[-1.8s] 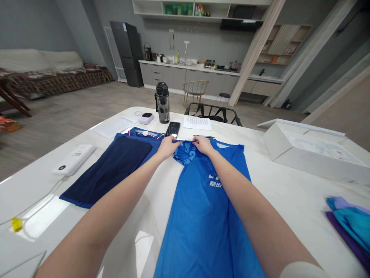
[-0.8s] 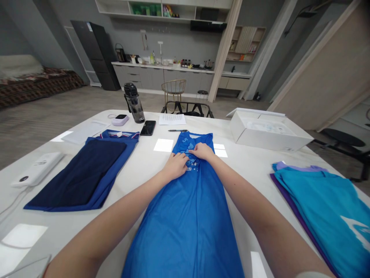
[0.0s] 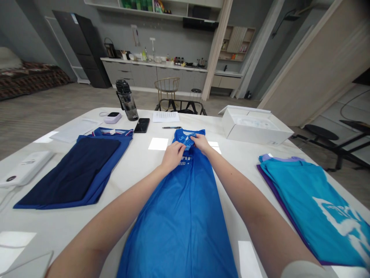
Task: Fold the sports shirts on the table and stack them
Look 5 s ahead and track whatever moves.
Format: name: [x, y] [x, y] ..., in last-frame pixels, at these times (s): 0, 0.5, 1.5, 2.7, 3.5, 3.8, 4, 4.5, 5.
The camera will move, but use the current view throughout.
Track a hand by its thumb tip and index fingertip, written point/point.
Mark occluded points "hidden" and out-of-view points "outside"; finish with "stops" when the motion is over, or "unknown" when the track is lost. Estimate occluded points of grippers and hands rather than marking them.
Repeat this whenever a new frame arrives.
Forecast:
bright blue sports shirt: [182, 207] [187, 204] [189, 195] [190, 202] [192, 212] [195, 221] [196, 216] [197, 218] [200, 216]
left hand: [185, 145]/[186, 148] [187, 138]/[187, 135] [181, 129]/[180, 128] [159, 248]/[156, 242] outside outside outside outside outside
right hand: [190, 136]/[190, 139] [204, 146]/[205, 148] [203, 138]/[203, 137] [175, 217]/[169, 211] [187, 250]/[180, 247] [206, 263]/[197, 262] [211, 277]/[204, 276] outside outside

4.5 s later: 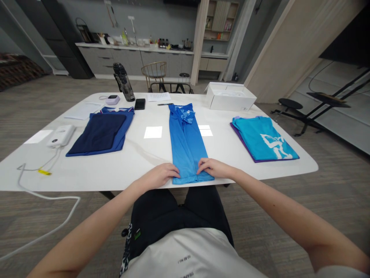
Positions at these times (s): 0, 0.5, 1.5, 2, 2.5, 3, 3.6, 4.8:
bright blue sports shirt: [187, 142] [189, 142] [187, 130] [186, 118] [184, 123] [183, 122] [184, 121] [183, 118]
left hand: [172, 175]/[182, 180] [179, 177]/[182, 181] [177, 127]/[176, 131] [176, 100]/[177, 102] [175, 103]/[173, 102] [172, 107]/[171, 103] [180, 108]/[182, 104] [184, 117]/[185, 114]
right hand: [203, 168]/[197, 175] [212, 172]/[208, 174] [199, 130]/[201, 132] [197, 102]/[197, 105] [190, 104]/[190, 105] [191, 104]/[191, 106] [186, 103]/[185, 102] [185, 115]/[185, 112]

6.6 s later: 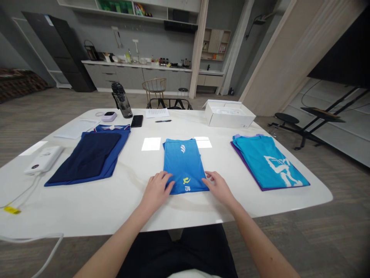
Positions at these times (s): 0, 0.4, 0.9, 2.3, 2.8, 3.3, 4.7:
bright blue sports shirt: [184, 164] [184, 167] [184, 167] [321, 176] [275, 151] [237, 150] [237, 150]
black smartphone: [137, 120] [137, 120] [137, 120] [137, 120] [137, 120] [137, 120] [143, 136]
left hand: [173, 181]/[173, 176] [171, 146]/[164, 141] [173, 146]/[171, 145] [280, 166]/[274, 167] [247, 136]/[244, 133] [172, 134]/[172, 129] [128, 126]/[132, 129]
right hand: [203, 179]/[204, 174] [194, 152]/[198, 148] [190, 144]/[193, 143] [318, 158]/[315, 156] [271, 138]/[272, 136] [200, 134]/[199, 131] [136, 139]/[138, 130]

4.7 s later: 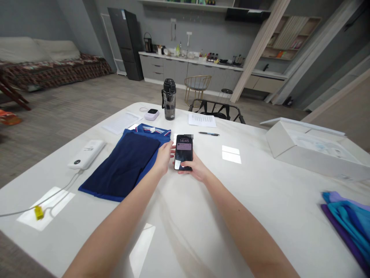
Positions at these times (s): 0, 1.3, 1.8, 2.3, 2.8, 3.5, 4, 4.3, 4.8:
black smartphone: [184, 152] [205, 194] [206, 199] [203, 199] [199, 205] [197, 211] [199, 207] [198, 208] [200, 205]
left hand: [173, 141]/[175, 143] [205, 196]/[208, 187] [205, 197]/[210, 189] [199, 194]/[198, 174] [206, 203]/[206, 181] [195, 191]/[194, 189] [197, 196]/[197, 184] [198, 195]/[196, 186] [191, 191]/[194, 178]
right hand: [181, 164]/[183, 147] [215, 208]/[202, 193] [226, 203]/[200, 201] [223, 203]/[199, 201] [216, 208]/[194, 203] [215, 218]/[192, 209] [219, 211]/[193, 204] [217, 214]/[193, 207] [222, 209]/[196, 207]

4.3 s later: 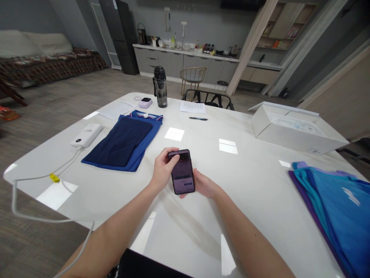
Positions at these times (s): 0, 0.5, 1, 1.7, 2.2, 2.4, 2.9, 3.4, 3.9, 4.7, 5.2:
black smartphone: [182, 171] [184, 169] [187, 166] [188, 166] [190, 165] [195, 158] [197, 161] [200, 163] [197, 160] stops
left hand: [179, 155]/[178, 150] [172, 150]/[177, 145] [176, 151]/[179, 144] [181, 159]/[182, 145] [187, 171]/[183, 145] [184, 161]/[187, 146] [182, 162]/[186, 147] [182, 167]/[191, 150] [177, 166]/[188, 148] stops
right hand: [194, 168]/[177, 169] [198, 165]/[179, 167] [202, 160]/[182, 165] [202, 159]/[183, 163] [199, 162]/[185, 160] [200, 165]/[195, 150] [204, 165]/[198, 150] [209, 161]/[217, 136] [208, 167]/[213, 135] [202, 167]/[215, 136] [202, 165]/[215, 136]

